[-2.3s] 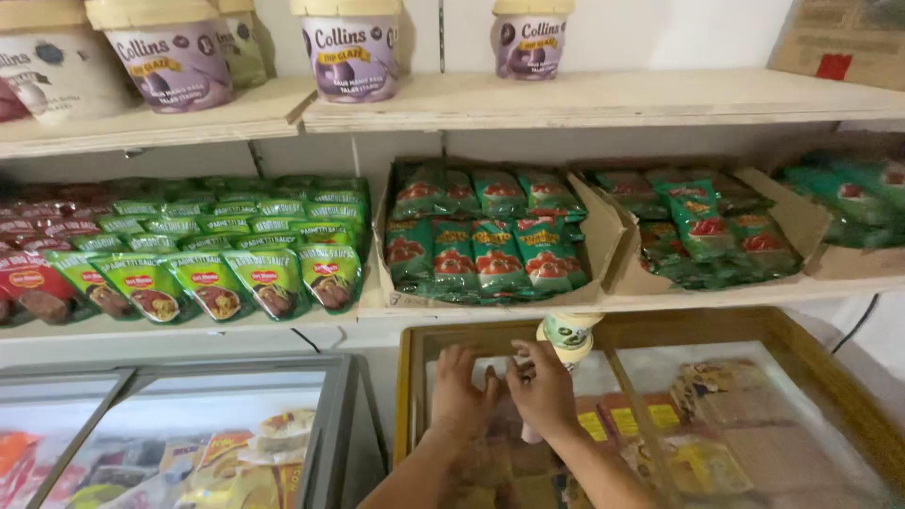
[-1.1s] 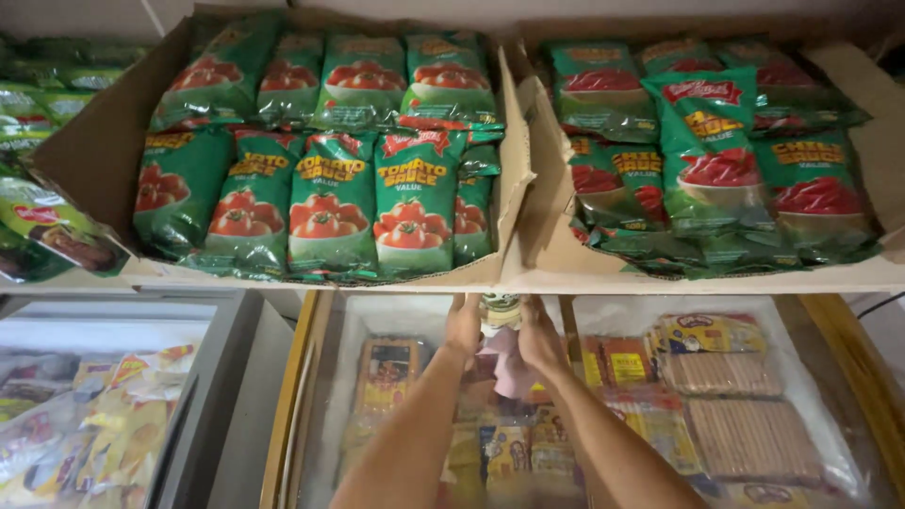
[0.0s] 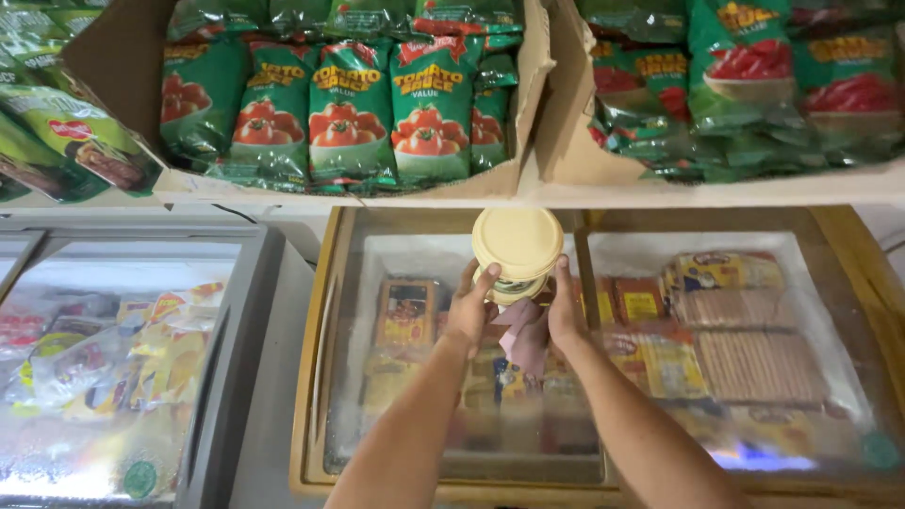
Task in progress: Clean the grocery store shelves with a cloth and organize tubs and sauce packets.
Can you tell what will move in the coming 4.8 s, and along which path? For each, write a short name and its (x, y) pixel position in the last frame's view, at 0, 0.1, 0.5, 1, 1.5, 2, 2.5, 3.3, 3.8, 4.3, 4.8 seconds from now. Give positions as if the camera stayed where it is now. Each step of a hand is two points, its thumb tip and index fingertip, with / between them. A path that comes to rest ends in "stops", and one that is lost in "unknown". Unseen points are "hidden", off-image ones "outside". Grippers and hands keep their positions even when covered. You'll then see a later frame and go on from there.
green Collins dip glaze tub: (516, 256) (517, 261) (517, 336) (503, 430) outside hidden hidden hidden hidden hidden hidden
white Collins dip glaze tub: (512, 298) (510, 310) (504, 392) outside outside hidden hidden hidden hidden hidden hidden
pink cloth: (523, 336) (521, 348) (530, 430) outside outside hidden hidden hidden outside hidden hidden
left hand: (495, 268)/(480, 259) (492, 281)/(480, 272) (461, 330)/(481, 330) (421, 439)/(476, 424) outside/(341, 481) unknown
right hand: (566, 261)/(549, 256) (566, 273)/(539, 267) (584, 339)/(544, 331) (593, 446)/(573, 408) unknown

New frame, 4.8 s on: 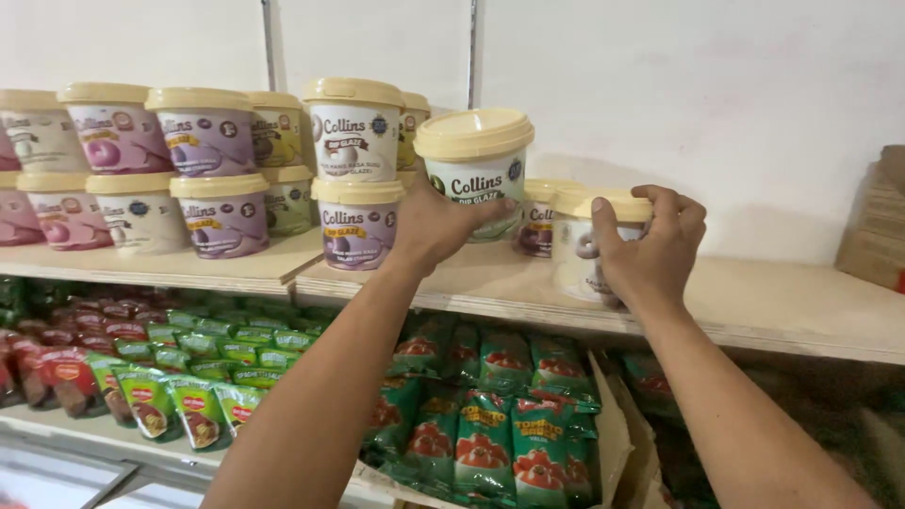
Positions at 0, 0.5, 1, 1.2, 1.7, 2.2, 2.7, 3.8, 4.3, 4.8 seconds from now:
green Collins dip glaze tub: (477, 173) (454, 230) (456, 230) (452, 225) (448, 231) (437, 229) (429, 235) (431, 230) (441, 230) (450, 231)
white Collins dip glaze tub: (597, 247) (598, 246) (596, 245) (596, 236) (558, 168) (471, 112) (443, 130) (434, 132) (447, 131) (448, 133)
pink cloth: hidden hidden hidden hidden (569, 250) (520, 230) (474, 212) (469, 214) (471, 227) (569, 254)
left hand: (506, 205)/(465, 165) (476, 261)/(437, 214) (474, 263)/(424, 216) (471, 285)/(415, 229) (463, 287)/(421, 263) (450, 287)/(419, 258) (445, 288)/(397, 258) (453, 285)/(413, 259) (462, 283)/(398, 244) (466, 283)/(405, 247)
right hand: (600, 212)/(634, 199) (577, 235)/(643, 195) (556, 246)/(657, 184) (558, 249)/(671, 183) (521, 170)/(636, 118) (427, 116)/(537, 41) (406, 134)/(503, 82) (417, 167)/(458, 157) (421, 168)/(474, 165) (557, 222)/(583, 168)

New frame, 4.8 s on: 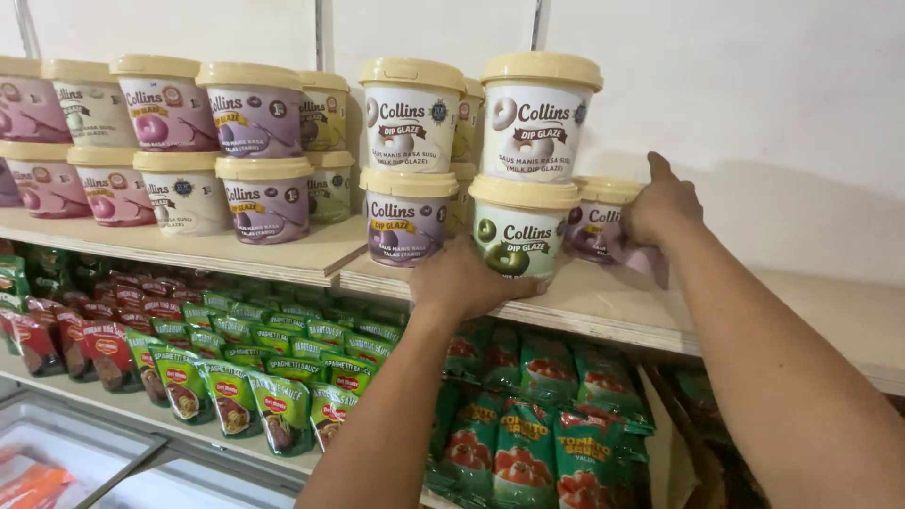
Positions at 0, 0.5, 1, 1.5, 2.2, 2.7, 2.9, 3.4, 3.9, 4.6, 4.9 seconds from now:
purple Collins dip glaze tub: (601, 221) (579, 220) (563, 219) (563, 230) hidden hidden hidden hidden hidden (555, 211) (555, 211)
pink cloth: (639, 257) (635, 252) (588, 250) (581, 257) (578, 266) (573, 266) (570, 265) (567, 264) (559, 257) (865, 290) outside
left hand: (541, 291)/(464, 246) (539, 291)/(472, 251) (537, 292)/(466, 255) (538, 290)/(474, 252) (534, 290)/(465, 255) (535, 290)/(471, 251) (534, 291)/(476, 250) (535, 290)/(465, 253) (535, 277)/(473, 250) (589, 271)/(511, 218) (838, 311)/(772, 265)
right hand: (628, 221)/(661, 161) (593, 208)/(600, 185) (573, 191)/(562, 178) (564, 198)/(556, 181) (565, 231)/(568, 168) (558, 238)/(560, 173) (559, 239)/(554, 172) (550, 241)/(551, 212) (557, 268)/(553, 256) (869, 300)/(873, 307) outside

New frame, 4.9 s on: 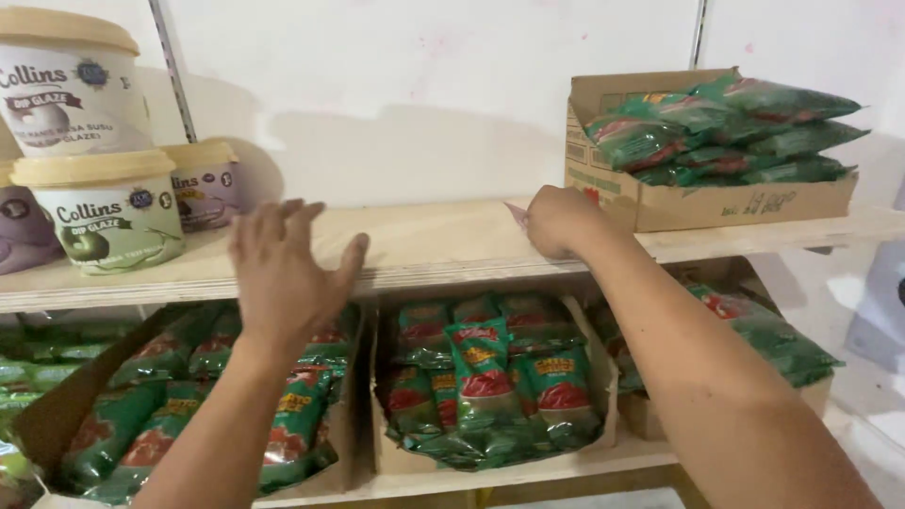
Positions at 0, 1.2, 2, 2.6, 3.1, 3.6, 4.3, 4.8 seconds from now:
pink cloth: (519, 215) (356, 201) (391, 206) (585, 244) (458, 211) (316, 185) (608, 263) (296, 218)
left hand: (360, 241)/(315, 210) (366, 210)/(355, 198) (435, 212)/(434, 208) (610, 238)/(615, 237) (453, 164)/(472, 191) (406, 189)/(417, 175) (599, 271)/(588, 263) (291, 233)/(294, 212)
right hand: (528, 228)/(548, 228) (449, 245)/(447, 200) (469, 229)/(475, 206) (599, 130)/(580, 112) (515, 172)/(504, 165) (516, 199)/(505, 192) (531, 136)/(513, 126) (516, 191)/(502, 181)

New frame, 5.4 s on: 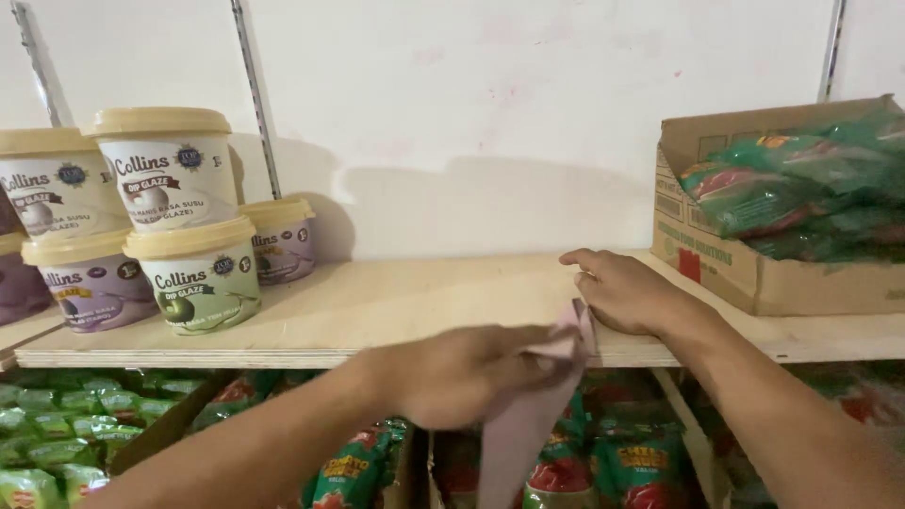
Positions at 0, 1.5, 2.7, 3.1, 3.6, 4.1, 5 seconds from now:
pink cloth: (537, 403) (395, 319) (519, 321) (533, 293) (548, 298) (562, 295) (646, 319)
left hand: (543, 365)/(562, 331) (400, 314)/(401, 324) (505, 213)/(520, 196) (530, 290)/(511, 286) (522, 303)/(508, 293) (541, 304)/(509, 287) (498, 287)/(477, 287)
right hand: (584, 278)/(567, 262) (578, 286)/(575, 271) (519, 227)/(501, 221) (519, 277)/(546, 292) (532, 291)/(530, 290) (569, 294)/(553, 278) (654, 307)/(619, 291)

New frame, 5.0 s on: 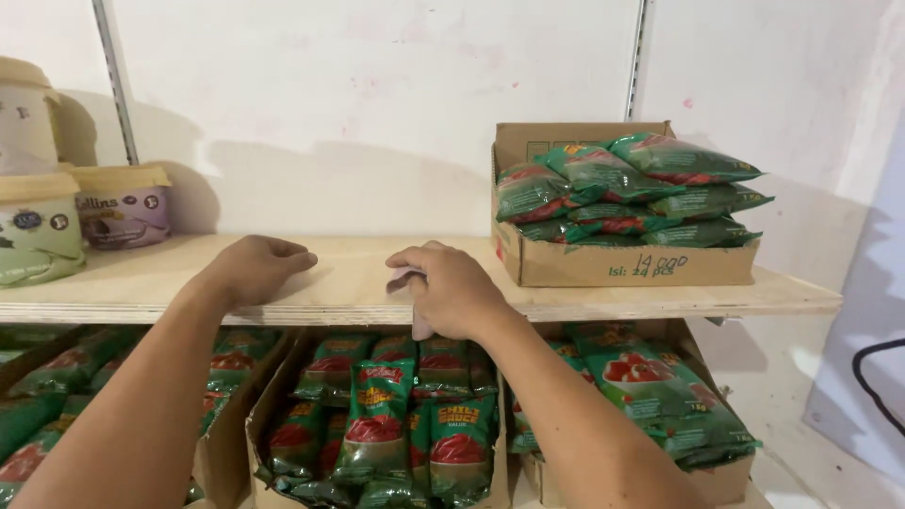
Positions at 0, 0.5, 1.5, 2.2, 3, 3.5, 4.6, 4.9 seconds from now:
pink cloth: (412, 290) (457, 275) (450, 273) (438, 275) (500, 312) hidden hidden hidden
green sauce packet: (533, 192) (533, 192) (483, 123) (356, 194) (374, 257) stops
bunch of green sauce packets: (601, 174) (601, 174) (601, 174) (601, 174) (601, 174) (602, 183) (467, 108) (353, 141)
left hand: (311, 261)/(300, 261) (462, 211)/(442, 185) (440, 99)/(440, 117) (326, 199)/(333, 164) (571, 228)/(559, 159) (578, 211)/(596, 170) (437, 109)/(426, 85) (351, 129)/(318, 71)
right hand: (416, 279)/(395, 266) (456, 273)/(450, 269) (455, 272)/(451, 272) (437, 276)/(438, 269) (442, 276)/(439, 265) (442, 266)/(434, 260) (460, 269)/(446, 261) (448, 263)/(439, 255)

